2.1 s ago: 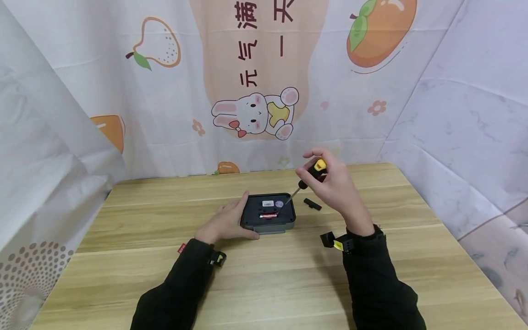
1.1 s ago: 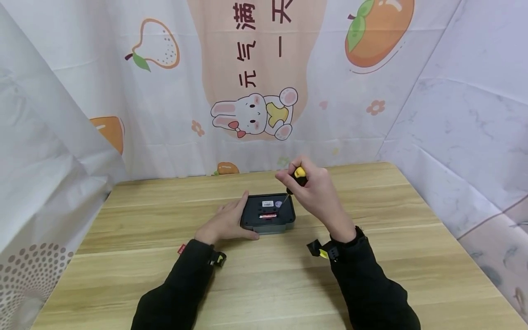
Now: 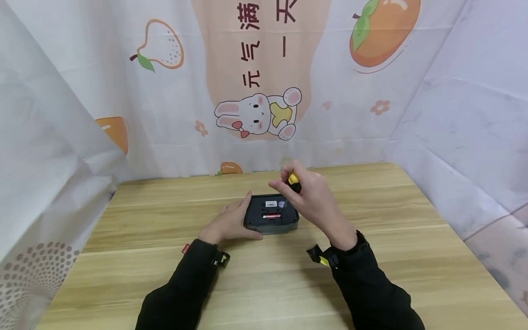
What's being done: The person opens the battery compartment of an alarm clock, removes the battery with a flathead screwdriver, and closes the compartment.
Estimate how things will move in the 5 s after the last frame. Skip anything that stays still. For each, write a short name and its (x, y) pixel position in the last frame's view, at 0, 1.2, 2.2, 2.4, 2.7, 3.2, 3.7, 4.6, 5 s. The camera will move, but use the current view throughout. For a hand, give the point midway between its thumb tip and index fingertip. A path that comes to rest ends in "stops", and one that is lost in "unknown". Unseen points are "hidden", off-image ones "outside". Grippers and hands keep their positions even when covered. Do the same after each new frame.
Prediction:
black and yellow screwdriver: (290, 191) (298, 186) (318, 181) (320, 181) (323, 184) (319, 181) (306, 184) (322, 185) (307, 182)
right hand: (282, 184) (301, 165) (333, 156) (338, 158) (342, 161) (333, 158) (315, 164) (341, 165) (316, 163)

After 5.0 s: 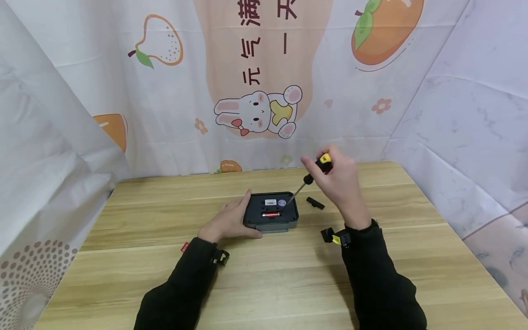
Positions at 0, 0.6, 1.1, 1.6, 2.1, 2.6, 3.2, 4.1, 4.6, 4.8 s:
black and yellow screwdriver: (307, 182) (296, 187) (290, 188) (299, 184) (319, 179) (318, 181) (324, 185) (317, 181) stops
right hand: (316, 162) (300, 167) (285, 175) (304, 162) (339, 154) (341, 158) (350, 164) (338, 158) stops

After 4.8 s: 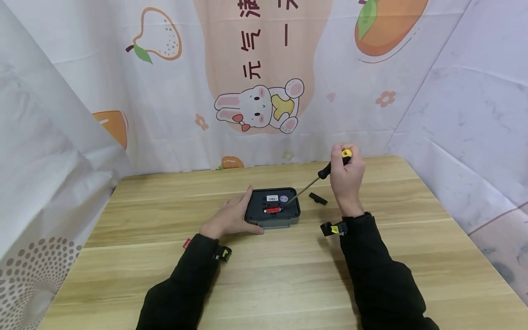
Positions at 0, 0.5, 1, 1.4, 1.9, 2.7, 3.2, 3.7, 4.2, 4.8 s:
black and yellow screwdriver: (319, 177) (323, 176) (322, 177) (327, 173) (324, 164) (326, 185) (326, 189) stops
right hand: (343, 152) (348, 149) (346, 151) (354, 148) (347, 151) (340, 189) (340, 193) (338, 193) (331, 177) (306, 175)

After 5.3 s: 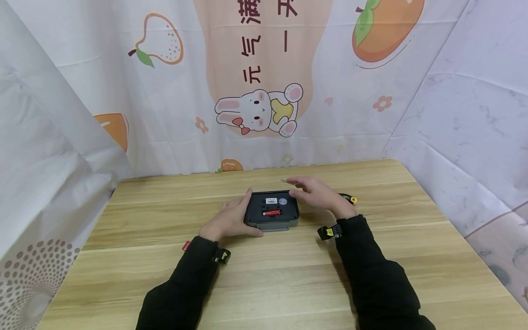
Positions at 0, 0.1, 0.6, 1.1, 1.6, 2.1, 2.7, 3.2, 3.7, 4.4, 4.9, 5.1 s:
right hand: (293, 186) (292, 188) (289, 194) stops

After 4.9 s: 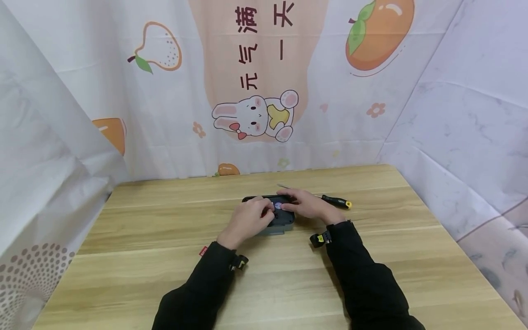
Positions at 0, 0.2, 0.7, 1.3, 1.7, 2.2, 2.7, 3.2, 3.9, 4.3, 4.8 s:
red battery: (266, 213) hidden hidden hidden hidden (249, 201) (244, 200) (234, 198) (223, 213) (222, 213) hidden
left hand: (277, 214) (277, 214) (277, 218) (275, 209) (265, 200) (256, 193) (250, 190) (239, 189) (228, 201) (228, 203) (226, 205)

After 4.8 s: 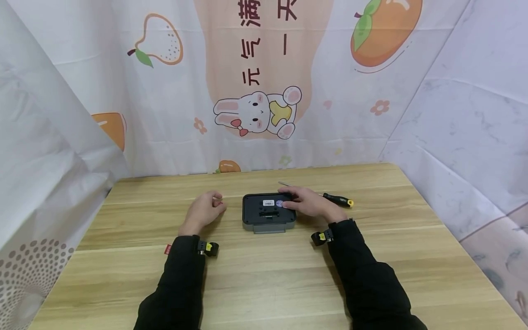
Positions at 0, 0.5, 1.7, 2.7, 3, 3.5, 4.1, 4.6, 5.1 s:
left hand: (227, 203) (228, 203) (249, 198) (259, 210) stops

